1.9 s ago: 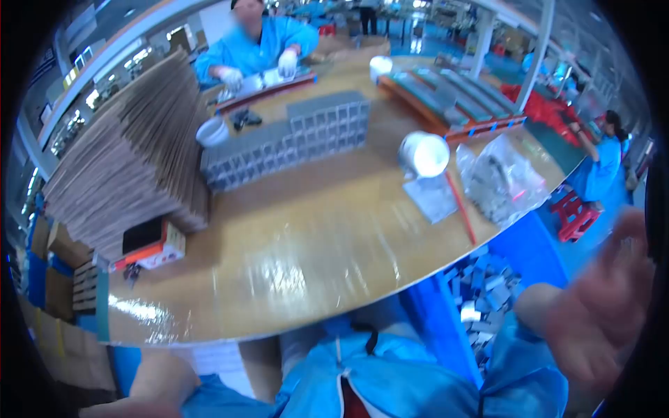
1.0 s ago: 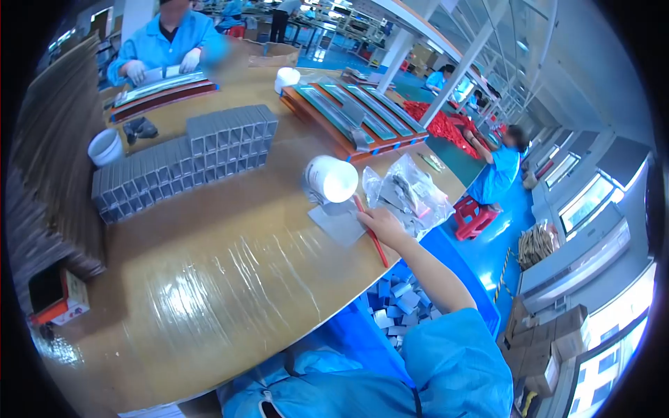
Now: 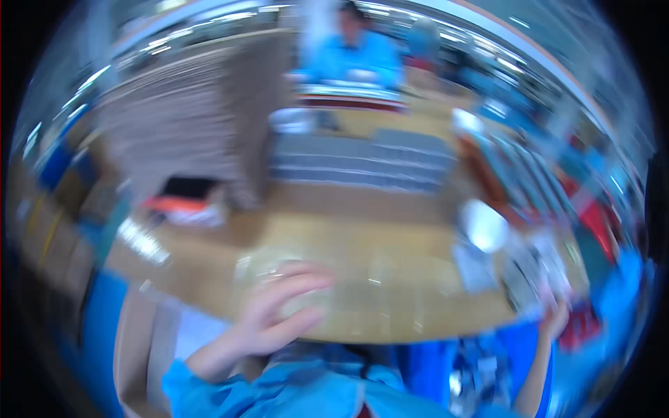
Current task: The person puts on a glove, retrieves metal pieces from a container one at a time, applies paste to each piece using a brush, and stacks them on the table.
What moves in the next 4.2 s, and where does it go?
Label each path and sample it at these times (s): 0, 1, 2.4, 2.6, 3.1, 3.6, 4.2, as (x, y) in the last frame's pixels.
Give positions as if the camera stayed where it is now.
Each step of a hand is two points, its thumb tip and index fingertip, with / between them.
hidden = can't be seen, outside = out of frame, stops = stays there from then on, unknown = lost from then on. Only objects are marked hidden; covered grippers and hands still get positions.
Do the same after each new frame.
red-handled brush: (550, 298) (546, 289) (378, 253) (367, 258) (342, 268) (333, 276) (326, 294)
left hand: (320, 318)/(328, 282) (381, 313)/(389, 313) (353, 270)/(363, 256) (336, 259)/(340, 250) (326, 237)/(338, 234) (333, 219)/(349, 212) (306, 199)/(348, 189)
right hand: (560, 300)/(555, 294) (547, 286)/(548, 281) (362, 254)/(363, 249) (351, 265)/(349, 258) (334, 273)/(333, 270) (328, 280)/(325, 278) (321, 296)/(317, 292)

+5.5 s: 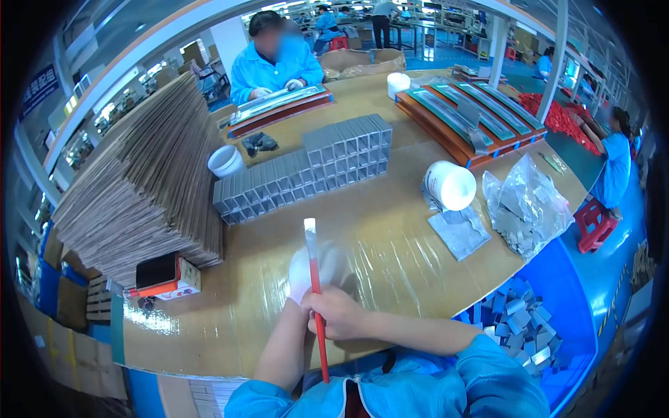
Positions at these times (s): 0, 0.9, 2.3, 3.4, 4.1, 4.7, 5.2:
red-handled brush: (317, 299) (344, 295) (517, 311) (460, 300) (510, 222) stops
grey rectangular metal sleeve: hidden hidden hidden (408, 274) (371, 270) stops
left hand: (332, 256)/(329, 249) (355, 270)/(348, 254) (366, 285)/(360, 249) (393, 265)/(409, 262) (356, 269)/(371, 263) stops
right hand: (308, 324)/(305, 311) (330, 303)/(330, 293) (519, 309)/(523, 304) (438, 300)/(447, 289) (494, 212)/(491, 210) (483, 207)/(482, 207) (485, 209)/(484, 209)

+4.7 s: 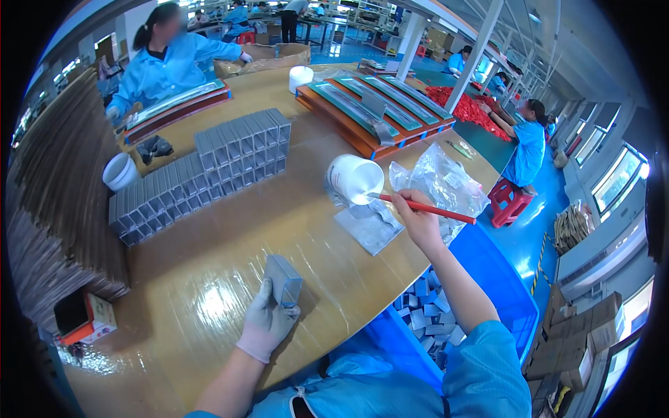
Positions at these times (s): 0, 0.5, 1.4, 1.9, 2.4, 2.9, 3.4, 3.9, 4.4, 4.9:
red-handled brush: (420, 207) (424, 208) (434, 196) (358, 263) (353, 303) (362, 315) (370, 309) (361, 324) (373, 301) (312, 277)
grey rectangular metal sleeve: (283, 280) (284, 280) (282, 278) (268, 272) (269, 271) (271, 271) (270, 271) (271, 273) (269, 274) (286, 291)
left hand: (265, 282)/(281, 271) (265, 281)/(285, 271) (263, 281)/(281, 271) (247, 279)/(260, 269) (256, 275)/(275, 264) (255, 277)/(272, 266) (251, 278)/(272, 265) (253, 277)/(273, 266) (256, 278)/(275, 268) (278, 286)/(293, 277)
right hand: (396, 199)/(394, 199) (398, 201)/(397, 201) (424, 184)/(416, 193) (361, 245)/(352, 258) (304, 297)/(307, 292) (312, 311)/(316, 306) (318, 303)/(322, 300) (312, 311)/(315, 309) (334, 319)/(331, 308) (305, 302)/(306, 292)

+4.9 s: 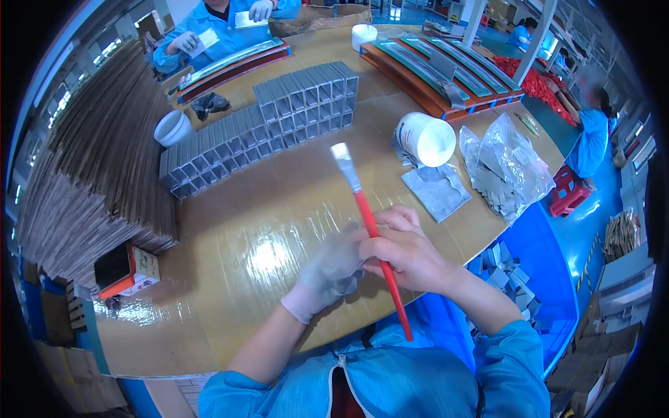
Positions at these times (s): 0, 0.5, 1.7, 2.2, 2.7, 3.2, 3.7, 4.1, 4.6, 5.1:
red-handled brush: (376, 238) (471, 226) (488, 188) (458, 202) (436, 250) (416, 278) (442, 293) (416, 294) (433, 307) (522, 247)
grey rectangular metal sleeve: (345, 251) (350, 244) (350, 241) (338, 235) (332, 228) (337, 229) (337, 232) (337, 231) (338, 235) (329, 233)
left hand: (337, 245)/(354, 236) (330, 239)/(349, 231) (327, 239)/(350, 231) (319, 235)/(338, 223) (315, 233)/(334, 220) (318, 233)/(341, 222) (316, 233)/(338, 222) (317, 235)/(340, 224) (315, 234)/(339, 223) (312, 233)/(334, 226)
right hand: (365, 265)/(367, 254) (445, 207)/(440, 192) (462, 173)/(459, 175) (471, 181)/(452, 195) (405, 238)/(395, 242) (369, 265)/(366, 260) (392, 284)/(387, 282) (371, 274)/(371, 267) (390, 294)/(386, 287) (507, 231)/(501, 223)

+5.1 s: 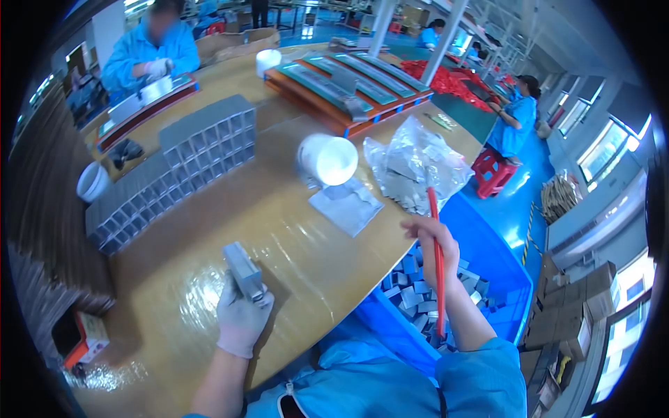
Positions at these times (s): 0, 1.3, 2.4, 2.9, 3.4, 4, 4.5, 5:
red-handled brush: (437, 246) (393, 225) (381, 228) (370, 270) (366, 273) (362, 278) (311, 277) (279, 276)
thin grey strip: hidden hidden (368, 219) (334, 263) (330, 264) (316, 272) (259, 264) (251, 275)
right hand: (418, 234)/(409, 227) (387, 225)/(387, 217) (374, 230)/(372, 224) (349, 275)/(355, 269) (347, 274)/(351, 269) (334, 275)/(343, 263) (280, 275)/(286, 263) (260, 280)/(255, 270)

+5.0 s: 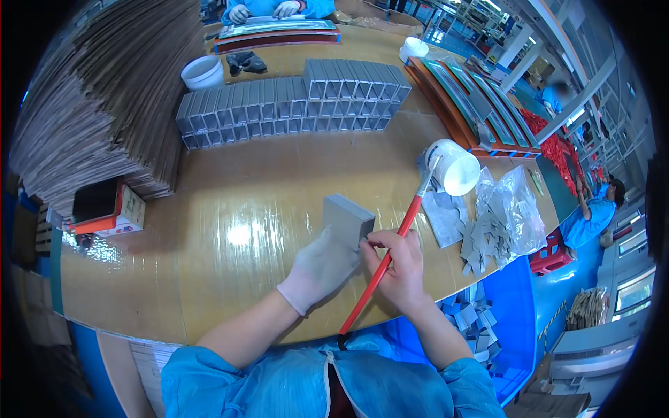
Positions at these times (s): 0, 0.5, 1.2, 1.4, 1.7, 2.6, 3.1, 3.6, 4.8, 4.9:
red-handled brush: (391, 253) (386, 265) (376, 266) (376, 268) (387, 273) (417, 276) (418, 272) (451, 287) (437, 289) (437, 291)
grey rectangular metal sleeve: (348, 220) (349, 221) (351, 222) (350, 222) (347, 222) (360, 285) (360, 289) (361, 263) (292, 76) (293, 74)
left hand: (333, 231)/(350, 223) (329, 230)/(351, 221) (330, 227)/(354, 219) (328, 229)/(352, 220) (325, 228)/(348, 220) (359, 259)/(380, 256) (359, 262)/(385, 260) (345, 252)/(368, 225) (308, 92)/(295, 70) (307, 90)/(294, 68)
right hand: (367, 248)/(374, 237) (353, 275)/(370, 248) (343, 277)/(365, 246) (343, 279)/(365, 248) (349, 282)/(372, 255) (369, 308)/(386, 273) (369, 301)/(383, 268) (408, 296)/(437, 280) (413, 286)/(429, 282) (414, 285)/(430, 282)

